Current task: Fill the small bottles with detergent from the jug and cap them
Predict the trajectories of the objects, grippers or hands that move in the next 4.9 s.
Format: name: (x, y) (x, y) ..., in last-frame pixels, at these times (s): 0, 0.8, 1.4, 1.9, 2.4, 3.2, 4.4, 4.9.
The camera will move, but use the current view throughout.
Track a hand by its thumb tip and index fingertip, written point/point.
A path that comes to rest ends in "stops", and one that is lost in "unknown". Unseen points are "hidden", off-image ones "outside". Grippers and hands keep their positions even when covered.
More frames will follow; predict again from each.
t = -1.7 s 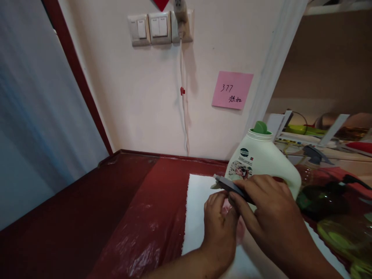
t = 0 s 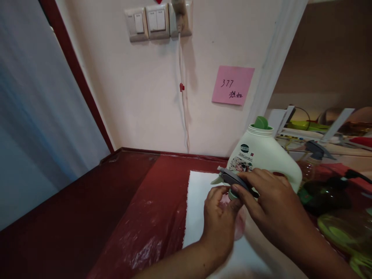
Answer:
pink spray bottle with gray trigger: (233, 212) (233, 211) (233, 211) (233, 211) (232, 211) (232, 211) (226, 207) (284, 241)
left hand: (242, 195)/(239, 187) (239, 195)/(237, 186) (241, 196)/(239, 187) (239, 196)/(240, 190) (244, 198)/(237, 189) (240, 196)/(234, 187) (219, 182)/(219, 182) (215, 178)/(217, 180)
right hand: (238, 182)/(234, 181) (238, 183)/(234, 182) (238, 183)/(233, 182) (238, 183)/(234, 182) (238, 183)/(234, 182) (238, 183)/(235, 181) (221, 234)/(228, 187) unknown

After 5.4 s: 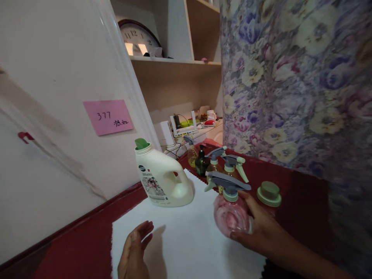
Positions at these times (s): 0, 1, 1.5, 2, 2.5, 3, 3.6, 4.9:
pink spray bottle with gray trigger: (231, 211) (246, 209) (246, 207) (247, 205) (252, 215) stops
right hand: (234, 230)/(231, 194) (250, 228)/(249, 195) (250, 227)/(248, 193) (253, 224)/(252, 192) (266, 241)/(259, 209) outside outside unknown

